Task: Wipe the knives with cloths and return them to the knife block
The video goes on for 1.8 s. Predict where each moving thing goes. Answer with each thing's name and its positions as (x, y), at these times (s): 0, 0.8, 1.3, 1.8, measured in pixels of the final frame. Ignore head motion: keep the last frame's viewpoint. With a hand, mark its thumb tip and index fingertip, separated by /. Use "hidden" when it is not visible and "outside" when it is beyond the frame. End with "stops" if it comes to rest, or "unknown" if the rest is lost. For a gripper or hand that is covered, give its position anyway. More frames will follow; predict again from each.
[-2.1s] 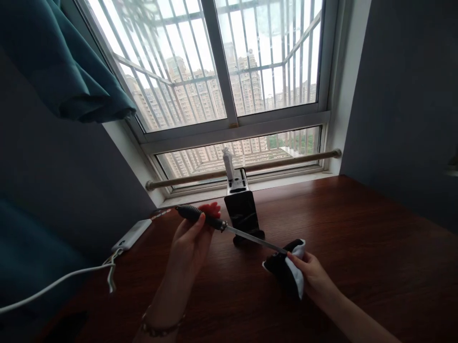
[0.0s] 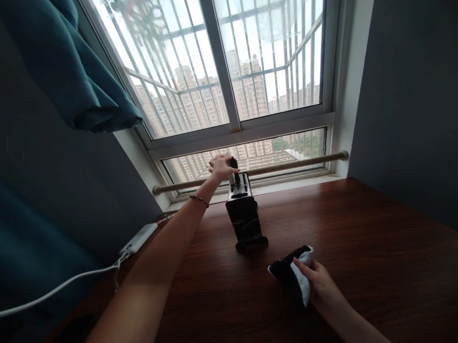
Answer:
black and white cloth: (293, 273) (302, 269) (223, 339) (232, 335)
left hand: (241, 170)/(234, 164) (264, 266)/(274, 280) (193, 258)/(199, 257) (176, 295)/(188, 290)
right hand: (294, 259)/(293, 260) (311, 252)/(298, 252) outside outside/(211, 324)

